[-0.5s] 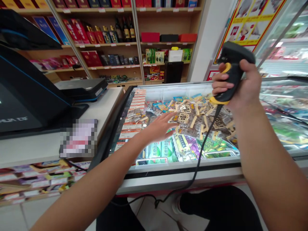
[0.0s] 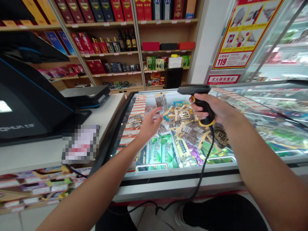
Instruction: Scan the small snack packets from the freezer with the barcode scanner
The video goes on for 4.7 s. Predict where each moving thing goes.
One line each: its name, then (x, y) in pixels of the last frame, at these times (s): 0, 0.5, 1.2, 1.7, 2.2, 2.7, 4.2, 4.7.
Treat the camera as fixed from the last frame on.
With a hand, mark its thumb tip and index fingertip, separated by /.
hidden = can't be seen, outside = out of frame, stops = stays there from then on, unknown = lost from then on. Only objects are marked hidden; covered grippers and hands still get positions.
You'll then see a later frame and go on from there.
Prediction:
black and yellow barcode scanner: (200, 101) (187, 109) (195, 104) (194, 103) (192, 107) (187, 116) (197, 102) (197, 101)
small clear and tan snack packet: (161, 103) (158, 104) (140, 113) (139, 120) (139, 120) hidden hidden hidden
small clear and tan snack packet: (184, 114) (184, 114) (184, 114) (184, 114) (172, 120) (146, 108) (139, 120) (139, 120)
small clear and tan snack packet: hidden hidden hidden hidden hidden hidden (183, 118) (170, 107)
left hand: (162, 115)/(163, 109) (156, 115)/(161, 111) (138, 110)/(142, 113) (175, 127)/(166, 126) (171, 123)/(168, 122) (147, 110)/(143, 108) (173, 128)/(176, 121) (172, 124)/(171, 114)
right hand: (193, 97)/(195, 103) (179, 108)/(186, 115) (187, 97)/(188, 104) (186, 97)/(187, 102) (184, 102)/(186, 108) (179, 121)/(187, 121) (187, 96)/(190, 100) (188, 95)/(190, 100)

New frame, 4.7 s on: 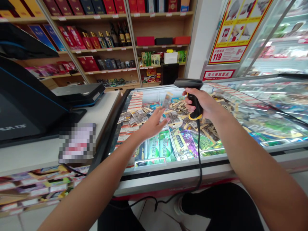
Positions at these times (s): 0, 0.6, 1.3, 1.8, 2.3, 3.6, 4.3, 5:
black and yellow barcode scanner: (192, 96) (182, 106) (185, 103) (186, 111) (184, 115) (199, 91) (178, 110) (199, 93)
small clear and tan snack packet: (167, 103) (148, 92) (135, 111) (128, 116) (128, 116) (128, 116) hidden hidden
small clear and tan snack packet: hidden hidden hidden hidden hidden (166, 102) (141, 96) (129, 114)
left hand: (169, 119)/(167, 110) (149, 104)/(151, 101) (138, 107)/(134, 114) (173, 134)/(171, 119) (171, 137)/(165, 118) (166, 101)/(169, 101) (139, 96)/(141, 98) (156, 109)/(151, 107)
right hand: (184, 90)/(185, 95) (171, 103)/(178, 109) (176, 99)/(177, 104) (175, 111)/(182, 113) (174, 114)/(180, 117) (194, 81)/(190, 92) (169, 108)/(175, 113) (192, 85)/(191, 91)

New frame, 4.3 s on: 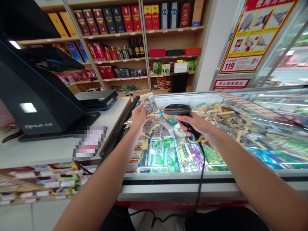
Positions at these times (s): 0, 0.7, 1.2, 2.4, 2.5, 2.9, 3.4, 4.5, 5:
black and yellow barcode scanner: (183, 119) (205, 104) (199, 107) (186, 115) (190, 113) (203, 104) (198, 107) (182, 121) (192, 112)
small clear and tan snack packet: (149, 103) (137, 120) hidden hidden hidden hidden hidden hidden hidden
small clear and tan snack packet: hidden (183, 115) (184, 116) (148, 106) (148, 110) hidden hidden hidden hidden
small clear and tan snack packet: hidden hidden hidden hidden hidden (187, 118) (187, 118) (158, 117) (152, 98)
left hand: (148, 104)/(149, 105) (162, 116)/(158, 115) (181, 114)/(181, 115) (151, 106)/(156, 104) (153, 110)/(158, 107) (170, 127)/(167, 122) (184, 133)/(186, 125) (157, 109)/(158, 114) (152, 103)/(156, 101)
right hand: (174, 118)/(181, 123) (198, 97)/(197, 101) (196, 98)/(191, 103) (177, 115)/(183, 118) (182, 109)/(186, 113) (196, 98)/(198, 103) (191, 100)/(194, 105) (176, 128)/(186, 130) (183, 111)/(187, 113)

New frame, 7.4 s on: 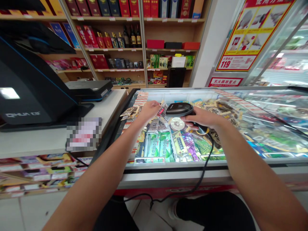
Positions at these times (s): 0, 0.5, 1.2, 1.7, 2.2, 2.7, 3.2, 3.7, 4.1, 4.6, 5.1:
black and yellow barcode scanner: (186, 115) (192, 107) (204, 97) (198, 103) (188, 119) (190, 110) (204, 87) (280, 106) (252, 104) (229, 103) (216, 102)
small clear and tan snack packet: (161, 112) (153, 102) (144, 110) (144, 110) hidden hidden hidden hidden hidden hidden hidden
small clear and tan snack packet: hidden hidden hidden (178, 129) (161, 119) (145, 107) hidden hidden hidden hidden hidden
tan snack packet with black label: hidden hidden (217, 140) (217, 140) (217, 140) (217, 140) (217, 140) (221, 140) (223, 136) (196, 124) (183, 127)
left hand: (160, 107)/(161, 109) (145, 96)/(145, 95) (176, 121)/(175, 114) (174, 134)/(174, 132) (152, 123)/(160, 118) (150, 107)/(143, 102) (155, 107)/(145, 101) (213, 155)/(226, 144) (227, 147)/(231, 136) (201, 129)/(202, 122) (191, 126)/(191, 117)
right hand: (179, 122)/(185, 120) (182, 109)/(187, 111) (197, 91)/(197, 96) (189, 102)/(191, 105) (186, 127)/(194, 128) (182, 115)/(192, 120) (197, 76)/(196, 87) (279, 92)/(259, 103) (252, 92)/(240, 98) (229, 96)/(220, 98) (216, 94)/(208, 96)

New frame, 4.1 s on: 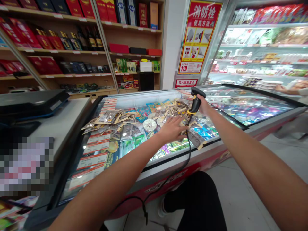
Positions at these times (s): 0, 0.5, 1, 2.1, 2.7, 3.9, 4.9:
black and yellow barcode scanner: (197, 101) (185, 102) (175, 103) (215, 112) (186, 114) (157, 114) (150, 122)
tan snack packet with black label: (181, 130) (161, 124) (149, 129) (151, 131) stops
clear snack packet with dark contents: (195, 138) (195, 138) (195, 138) (185, 129) (168, 136) (172, 135) (172, 135)
small clear and tan snack packet: hidden hidden hidden hidden hidden (140, 123) (119, 117)
left hand: (186, 138)/(188, 129) (167, 128)/(167, 121) (157, 127)/(157, 119) (184, 137)/(184, 126) (167, 144)/(166, 128) (143, 126)/(140, 123) (120, 110)/(116, 110)
right hand: (195, 93)/(189, 98) (183, 97)/(178, 99) (173, 97)/(168, 99) (215, 107)/(205, 109) (185, 107)/(178, 108) (151, 107)/(153, 113) (143, 123)/(149, 127)

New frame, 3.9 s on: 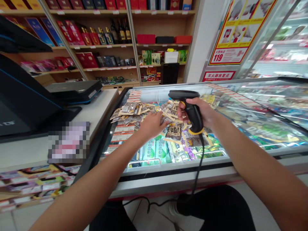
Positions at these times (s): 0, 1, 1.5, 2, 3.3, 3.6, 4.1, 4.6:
black and yellow barcode scanner: (190, 109) (180, 118) (180, 117) (181, 114) (188, 107) (192, 104) (194, 103) (184, 113)
small clear and tan snack packet: (165, 117) (145, 108) (141, 106) (121, 97) (132, 103) hidden hidden hidden
small clear and tan snack packet: hidden hidden hidden hidden (167, 109) (167, 109) (173, 104) (145, 100)
left hand: (168, 121)/(164, 117) (148, 101)/(142, 101) (144, 100)/(140, 99) (127, 101)/(120, 94) (138, 101)/(135, 96) (147, 99)/(144, 95) (169, 106)/(168, 102) (145, 98)/(142, 95)
right hand: (184, 100)/(184, 107) (172, 119)/(177, 123) (171, 121)/(180, 126) (173, 114)/(175, 118) (180, 102)/(179, 107) (185, 97)/(183, 102) (187, 98)/(186, 102) (176, 116)/(181, 117)

